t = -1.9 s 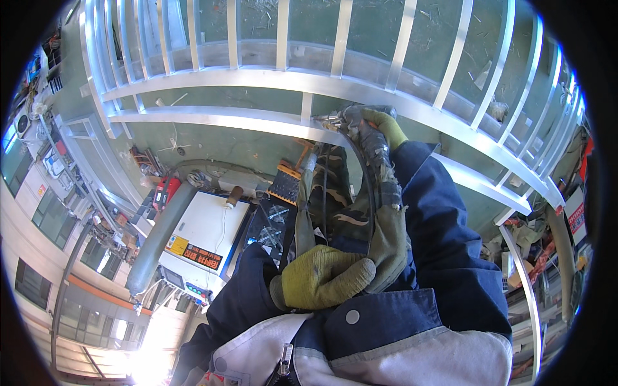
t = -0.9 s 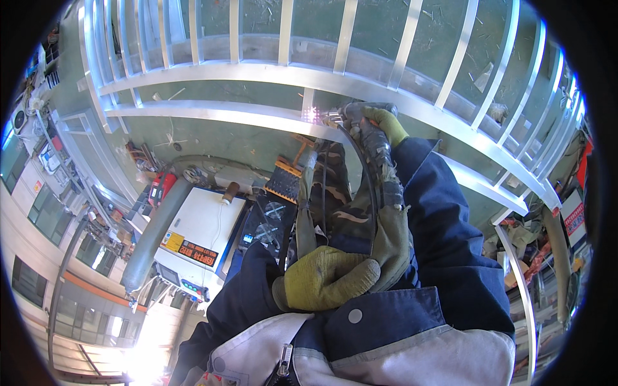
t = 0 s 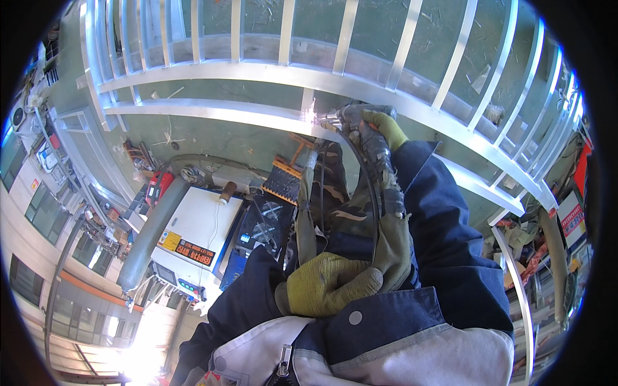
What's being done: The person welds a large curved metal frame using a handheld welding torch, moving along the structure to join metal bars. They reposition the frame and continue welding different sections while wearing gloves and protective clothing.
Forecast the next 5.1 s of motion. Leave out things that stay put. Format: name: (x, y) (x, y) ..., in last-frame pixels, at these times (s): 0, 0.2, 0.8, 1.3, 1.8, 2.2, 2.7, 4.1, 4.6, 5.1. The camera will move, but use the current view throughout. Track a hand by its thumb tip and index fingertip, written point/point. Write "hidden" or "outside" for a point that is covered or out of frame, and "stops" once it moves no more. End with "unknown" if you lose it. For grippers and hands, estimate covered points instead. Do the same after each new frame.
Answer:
handheld welding torch with sleeved cable: (371, 137) (371, 138) (406, 166) (477, 272) (505, 338) (522, 355) hidden (514, 194) (507, 183) (504, 181)
left hand: (377, 278)/(372, 293) (380, 282)/(376, 292) (369, 317)/(367, 307) (362, 341)/(363, 325) (419, 328)/(423, 314) (456, 291)/(459, 278) (456, 210)/(449, 202) (460, 175)/(458, 175) (466, 180)/(462, 178) (466, 183)/(461, 177)
right hand: (361, 110)/(350, 117) (362, 111)/(351, 117) (413, 130)/(399, 131) (499, 247)/(491, 228) (512, 338)/(518, 321) (523, 362)/(529, 351) unknown

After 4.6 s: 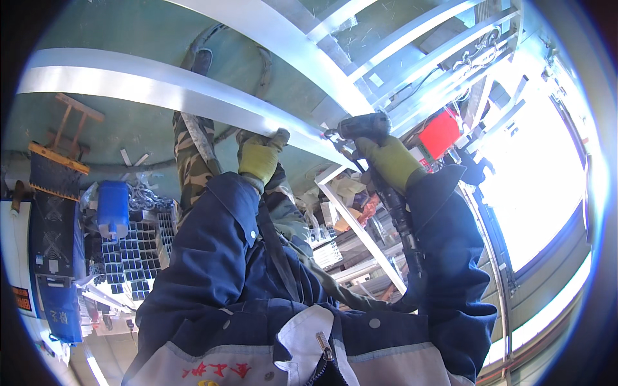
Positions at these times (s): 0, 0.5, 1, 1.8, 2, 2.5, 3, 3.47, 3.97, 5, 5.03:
handheld welding torch with sleeved cable: (365, 138) (360, 134) (357, 134) (359, 140) (363, 144) (455, 170) (459, 186) (406, 205) (387, 194) (384, 180) (384, 180)
left hand: (286, 132)/(279, 129) (286, 136)/(277, 127) (286, 137)/(278, 133) (289, 136)/(279, 128) (289, 134)/(280, 126) (278, 125)/(270, 129) (342, 253)/(340, 234) (330, 318)/(309, 312) (356, 333)/(333, 329) (366, 318)/(349, 313) (366, 318)/(349, 313)
right hand: (361, 140)/(358, 152) (354, 140)/(352, 140) (353, 142)/(346, 135) (357, 145)/(355, 149) (361, 151)/(364, 157) (462, 169)/(451, 166) (464, 159)/(454, 151) (401, 173)/(392, 167) (368, 162)/(354, 159) (358, 146)/(345, 148) (358, 146)/(345, 147)

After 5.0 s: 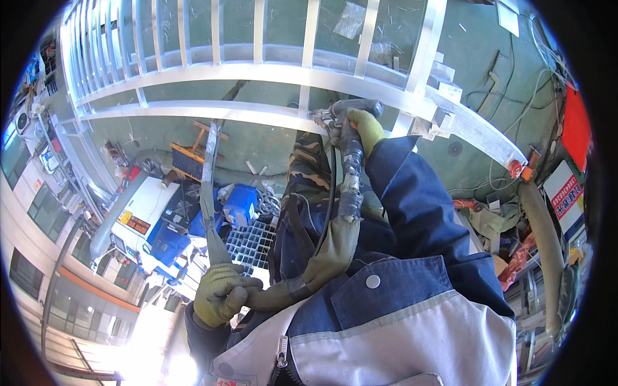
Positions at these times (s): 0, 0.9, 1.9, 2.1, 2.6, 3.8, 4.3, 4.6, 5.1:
handheld welding torch with sleeved cable: (351, 130) (352, 126) (354, 131) (367, 135) (371, 138) (393, 192) (397, 228) (416, 260) (430, 179)
left hand: (247, 290)/(254, 283) (257, 296)/(262, 286) (252, 312)/(257, 300) (251, 308)/(255, 297) (241, 289)/(245, 286) (239, 223)/(240, 225) (246, 205)/(253, 205) (261, 187)/(268, 183) (261, 169)/(261, 157)
right hand: (348, 110)/(340, 117) (349, 108)/(342, 116) (350, 114)/(341, 122) (365, 120)/(355, 123) (371, 124)/(359, 128) (407, 180)/(401, 168) (413, 220)/(411, 203) (425, 279)/(425, 247) (452, 207)/(444, 181)

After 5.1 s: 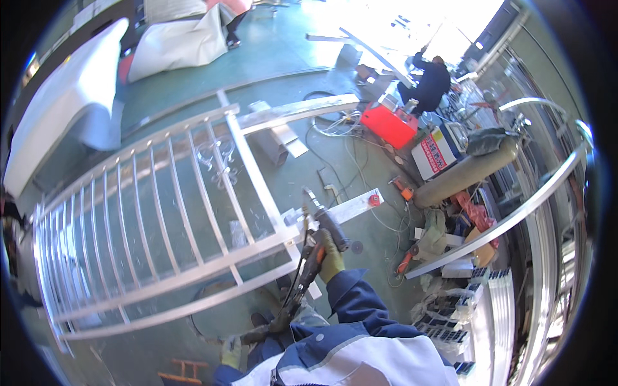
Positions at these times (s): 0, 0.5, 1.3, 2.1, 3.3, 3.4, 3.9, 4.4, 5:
handheld welding torch with sleeved cable: (320, 246) (289, 225) (280, 228) (287, 225) (261, 260) (268, 259) (270, 266) (284, 254) (224, 343)
left hand: (238, 338)/(234, 334) (236, 324)/(234, 327) (245, 314)/(243, 319) (266, 346)/(262, 347) (254, 348)/(240, 333) (259, 350)/(245, 336) (270, 356)/(255, 347) (271, 381)/(257, 365) (220, 383)/(214, 373)
right hand: (326, 232)/(318, 234) (285, 222)/(285, 228) (278, 229)/(278, 234) (284, 225)/(284, 234) (256, 268)/(252, 275) (266, 261)/(262, 269) (273, 260)/(268, 260) (254, 328)/(246, 321) (235, 365)/(224, 355)

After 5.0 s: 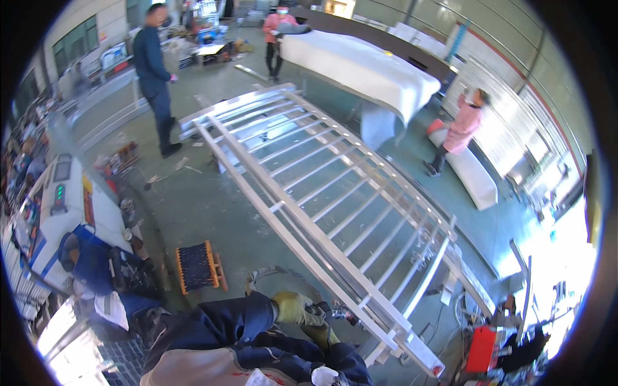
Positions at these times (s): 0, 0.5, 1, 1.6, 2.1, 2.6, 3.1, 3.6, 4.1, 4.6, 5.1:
handheld welding torch with sleeved cable: (343, 314) (348, 300) (363, 314) (398, 322) (415, 326) (467, 311) (465, 275) (452, 264) (426, 260) (421, 263) (426, 258)
left hand: (322, 322)/(309, 313) (316, 312)/(309, 308) (345, 319)/(336, 313) (374, 324)/(368, 315) (346, 299)/(358, 282) (311, 287)/(314, 280) (327, 245)/(321, 252) (329, 231)/(317, 242) (322, 249)/(309, 256) (315, 244)/(302, 253) (321, 245)/(308, 246)
right hand: (301, 327)/(304, 315) (304, 315)/(302, 310) (334, 315)/(331, 309) (383, 317)/(378, 305) (408, 306)/(406, 293) (436, 267)/(438, 265) (453, 243)/(460, 243) (430, 231)/(431, 239) (398, 251)/(399, 260) (393, 254)/(389, 260) (321, 275)/(317, 277)

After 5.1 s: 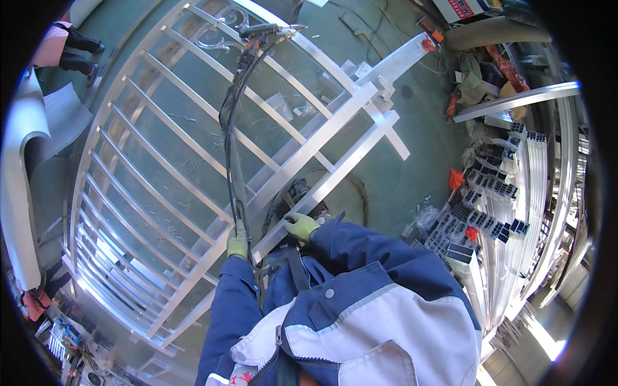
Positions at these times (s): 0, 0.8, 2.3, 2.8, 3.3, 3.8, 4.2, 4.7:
small square aluminum tube piece: (380, 82) (380, 82) (380, 82) (380, 82) (380, 82) (373, 83) (446, 60) (510, 35)
left hand: (241, 221)/(242, 228) (230, 218)/(224, 217) (344, 216)/(335, 214) (378, 158)/(350, 153) (339, 99)/(321, 95) (348, 104)/(335, 106) (417, 77)/(415, 74) (489, 43)/(483, 42)
right hand: (284, 223)/(284, 219) (339, 244)/(338, 235) (418, 233)/(415, 229) (423, 227)/(420, 227) (471, 203)/(468, 202) (486, 152)/(483, 152) (478, 108)/(473, 107) (485, 46)/(474, 43)

